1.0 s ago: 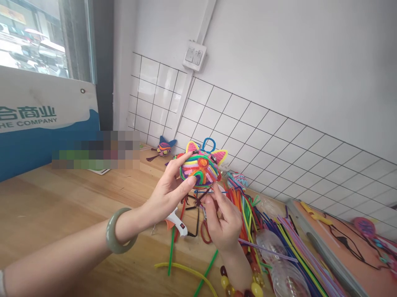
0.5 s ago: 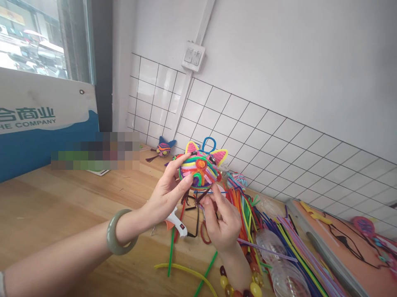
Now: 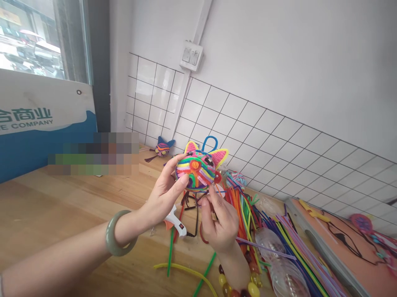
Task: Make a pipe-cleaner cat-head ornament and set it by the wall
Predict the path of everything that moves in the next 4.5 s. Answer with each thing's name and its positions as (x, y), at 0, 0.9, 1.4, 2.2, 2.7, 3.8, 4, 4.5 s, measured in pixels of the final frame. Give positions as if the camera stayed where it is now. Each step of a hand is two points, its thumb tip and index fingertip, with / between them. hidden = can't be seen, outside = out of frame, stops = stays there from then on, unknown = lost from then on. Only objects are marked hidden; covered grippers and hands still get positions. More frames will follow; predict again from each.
multicolored pipe-cleaner cat head with pink ears and blue loop: (198, 169) (196, 169) (197, 170) (197, 174) (196, 176) (196, 177) (196, 177) (192, 171)
left hand: (186, 176)/(188, 156) (185, 176)/(182, 159) (185, 172)/(185, 160) (187, 171)/(186, 163) (187, 170)/(189, 165) (188, 171)/(191, 166) (189, 171)/(191, 165) (186, 167)/(186, 161)
right hand: (206, 201)/(210, 185) (205, 203)/(207, 184) (205, 201)/(206, 181) (207, 198)/(203, 181) (206, 195)/(203, 179) (205, 195)/(204, 177) (208, 195)/(210, 176) (210, 190)/(220, 173)

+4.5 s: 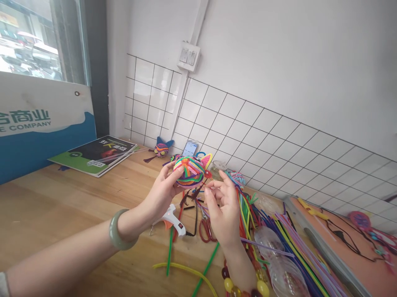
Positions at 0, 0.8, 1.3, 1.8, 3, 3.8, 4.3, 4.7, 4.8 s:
multicolored pipe-cleaner cat head with pink ears and blue loop: (190, 171) (195, 176) (203, 176) (207, 176) (203, 176) (193, 172) stops
left hand: (184, 167)/(184, 161) (192, 175)/(185, 164) (185, 167)/(185, 158) (193, 175)/(187, 159) (192, 172)/(193, 168) (186, 167)/(195, 174) (180, 161)/(197, 174) stops
right hand: (208, 189)/(218, 172) (202, 183)/(210, 170) (217, 177)/(205, 177) (222, 176)/(209, 175) (213, 182)/(214, 169) unknown

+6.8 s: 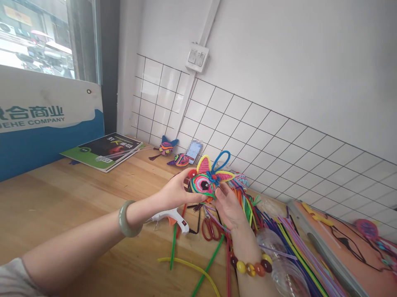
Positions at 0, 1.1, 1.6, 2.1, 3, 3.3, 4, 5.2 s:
multicolored pipe-cleaner cat head with pink ears and blue loop: (207, 183) (200, 176) (202, 177) (210, 190) (211, 192) (210, 193) (213, 206) (216, 224)
left hand: (209, 199)/(203, 175) (201, 178)/(199, 171) (201, 178)/(201, 171) (210, 197)/(208, 181) (208, 199)/(206, 175) (208, 201)/(206, 176) (208, 217)/(212, 187) (202, 228)/(216, 194)
right hand: (217, 187)/(211, 181) (226, 183)/(228, 178) (230, 182)/(229, 177) (227, 179)/(224, 176) unknown

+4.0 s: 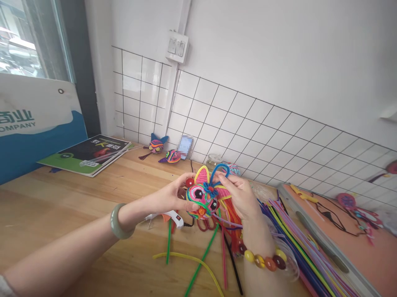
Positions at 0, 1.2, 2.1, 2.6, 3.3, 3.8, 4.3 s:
multicolored pipe-cleaner cat head with pink ears and blue loop: (203, 199) (206, 215) (203, 219) (202, 223) (203, 208) (199, 183) (201, 187)
left hand: (198, 210)/(201, 180) (191, 221)/(206, 186) (187, 230)/(209, 186) (185, 233)/(211, 191) (190, 224)/(206, 182) (193, 198)/(193, 165) (196, 202)/(197, 174)
right hand: (219, 175)/(213, 177) (223, 201)/(220, 194) (240, 207)/(221, 188) (250, 202)/(227, 192) (250, 185)/(227, 171) (227, 175)/(218, 167) (223, 174)/(216, 170)

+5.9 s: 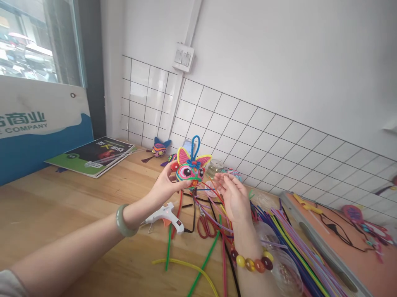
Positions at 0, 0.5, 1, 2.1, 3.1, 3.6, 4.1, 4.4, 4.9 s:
multicolored pipe-cleaner cat head with pink ears and blue loop: (190, 172) (192, 172) (197, 179) (212, 179) (204, 181) (202, 181) stops
left hand: (193, 181)/(185, 164) (192, 180)/(187, 166) (196, 188)/(191, 169) (191, 179)/(193, 172) (187, 173)/(189, 180) (189, 174)/(187, 180) (188, 173)/(188, 174) (187, 173)/(187, 173) (186, 173)/(188, 170)
right hand: (225, 176)/(222, 177) (210, 179)/(211, 174) (203, 185)/(201, 175) (224, 180)/(219, 174) (211, 185)/(211, 171) (206, 185)/(208, 171) (204, 186)/(208, 168) stops

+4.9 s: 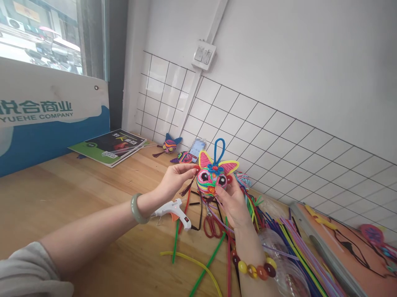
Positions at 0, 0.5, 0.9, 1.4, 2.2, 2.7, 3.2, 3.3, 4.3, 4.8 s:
left hand: (199, 171)/(200, 168) (199, 171)/(197, 169) (199, 169)/(201, 162) (204, 183)/(202, 165) (206, 185)/(202, 167) (207, 188)/(203, 168) (209, 189)/(204, 170) (208, 187)/(203, 169) (206, 183)/(202, 168) (207, 184)/(202, 168)
right hand: (216, 184)/(221, 171) (212, 186)/(220, 168) (212, 184)/(220, 165) (214, 187)/(218, 168) (225, 181)/(224, 175) stops

